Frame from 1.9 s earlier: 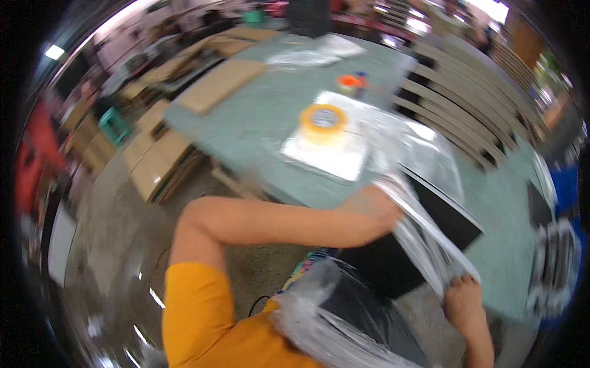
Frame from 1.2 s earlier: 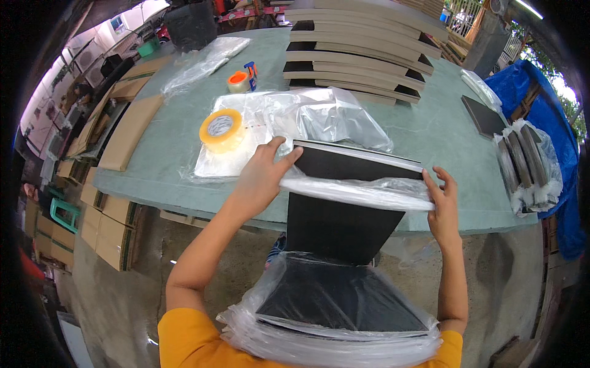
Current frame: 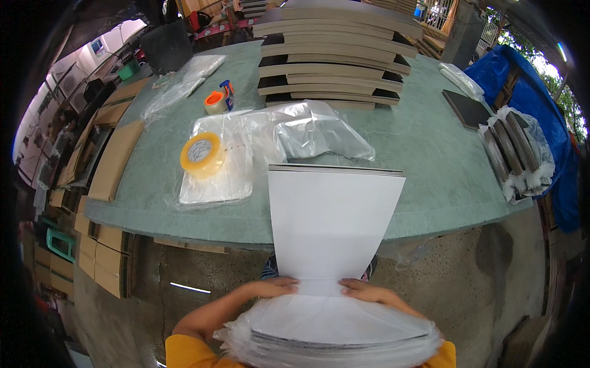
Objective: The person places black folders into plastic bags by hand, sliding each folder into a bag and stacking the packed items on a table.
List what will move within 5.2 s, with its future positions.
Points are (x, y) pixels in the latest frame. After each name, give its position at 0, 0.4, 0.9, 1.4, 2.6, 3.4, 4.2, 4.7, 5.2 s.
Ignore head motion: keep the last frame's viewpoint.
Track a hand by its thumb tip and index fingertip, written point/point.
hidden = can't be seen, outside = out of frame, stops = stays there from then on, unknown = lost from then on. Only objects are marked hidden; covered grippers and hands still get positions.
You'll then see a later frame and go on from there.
clear plastic bag: (309, 133) (309, 133) (321, 129) (316, 117) (309, 227) (308, 225) (374, 238) (312, 243) (294, 227)
left hand: (295, 290)/(296, 284) (288, 122)/(286, 113) (334, 106)/(333, 103) (316, 76)/(309, 81) (298, 194)/(296, 205) (283, 192)/(284, 198) (225, 199)/(229, 211) (160, 209)/(161, 204) (238, 196)/(233, 197)
right hand: (345, 294)/(340, 285) (342, 285)/(339, 280) (342, 285)/(338, 281) (341, 286)/(337, 283) (365, 236)/(352, 217) (353, 232)/(350, 225) (387, 228)/(381, 226) (432, 227)/(428, 229) (391, 222)/(386, 230)

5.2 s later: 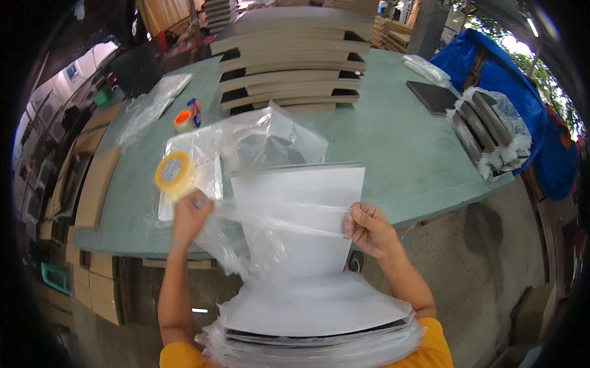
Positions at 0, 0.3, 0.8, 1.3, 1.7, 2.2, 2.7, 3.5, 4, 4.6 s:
black and white folder: (300, 216) (300, 216) (300, 216) (300, 216) (300, 216) (293, 223) (323, 266) (312, 319) (307, 304) (307, 304)
clear plastic bag: (267, 230) (264, 238) (314, 256) (302, 225) (280, 246) (283, 202) (322, 267) (312, 322) (307, 307) (307, 307)
clear plastic bag: hidden hidden hidden hidden hidden hidden hidden (232, 259) (292, 244) (297, 249)
left hand: (211, 204)/(207, 206) (320, 267)/(316, 254) (287, 265)/(290, 271) (280, 278)/(278, 274) (260, 282)/(247, 276) (223, 204)/(239, 177) (251, 281)/(257, 277) (288, 287)/(290, 283) (288, 216)/(289, 217) (292, 252)/(288, 245)
right hand: (353, 213)/(350, 221) (338, 225)/(337, 211) (349, 274)/(334, 288) (365, 223)/(361, 210) (359, 233)/(354, 220) (384, 196)/(370, 170) (352, 278)/(349, 273) (323, 296)/(318, 286) (312, 253)/(308, 246) (327, 215)/(318, 224)

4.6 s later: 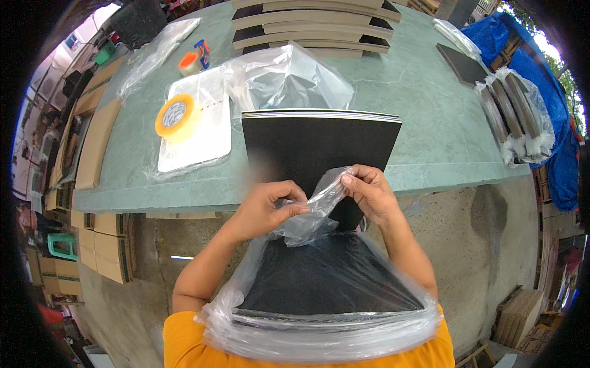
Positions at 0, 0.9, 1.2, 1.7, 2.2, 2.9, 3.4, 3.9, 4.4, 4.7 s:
black and white folder: (318, 156) (318, 156) (318, 156) (318, 156) (318, 156) (318, 181) (325, 234) (314, 269) stops
clear plastic bag: (313, 210) (346, 210) (331, 199) (360, 239) (330, 198) (318, 162) (325, 236) (314, 273) stops
left hand: (308, 213)/(304, 204) (336, 216)/(334, 205) (310, 173)/(317, 179) (281, 296)/(277, 283) (265, 232)/(260, 226) (221, 154)/(250, 114) (254, 243)/(260, 237) (284, 288)/(305, 284) (241, 90)/(237, 86) (313, 96)/(314, 84)
right hand: (351, 172)/(339, 181) (361, 197)/(358, 173) (334, 267)/(315, 256) (414, 170)/(394, 178) (393, 217)/(391, 206) (414, 162)/(401, 129) (365, 246)/(361, 238) (378, 286)/(347, 282) (355, 264)/(338, 255) (347, 285)/(319, 272)

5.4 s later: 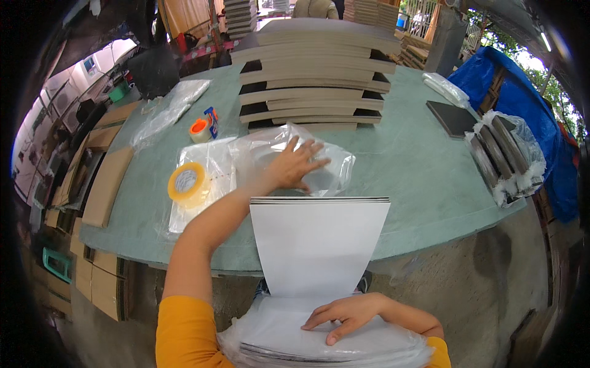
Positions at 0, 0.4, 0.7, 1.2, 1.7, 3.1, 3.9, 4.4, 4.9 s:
bunch of clear plastic bags: (295, 161) (295, 162) (289, 160) (277, 107) (300, 266) (321, 270) (301, 277) (299, 293) (256, 279)
left hand: (314, 167)/(312, 157) (283, 110)/(278, 104) (298, 158)/(300, 147) (236, 83)/(242, 85) (245, 226)/(252, 227) (321, 273)/(327, 250) (317, 275)/(315, 257) (332, 288)/(334, 275) (179, 239)/(175, 232)
right hand: (330, 341)/(308, 329) (331, 340)/(308, 327) (327, 341)/(306, 329) (326, 325)/(312, 307) (352, 262)/(346, 253) (360, 256)/(356, 258) (340, 269)/(338, 271) (353, 271)/(352, 279) (422, 241)/(416, 229)

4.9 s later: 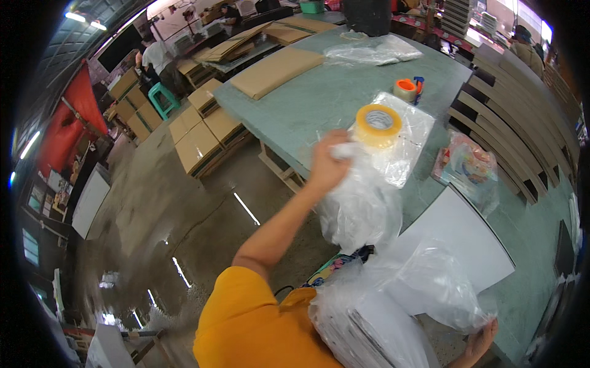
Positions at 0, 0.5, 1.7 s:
bunch of clear plastic bags: (387, 244) (401, 255) (401, 228)
left hand: (356, 159)/(358, 151) (424, 223)/(424, 207) (420, 219)/(421, 210)
right hand: (491, 321)/(493, 310) (495, 306)/(490, 294) (464, 299)/(462, 297)

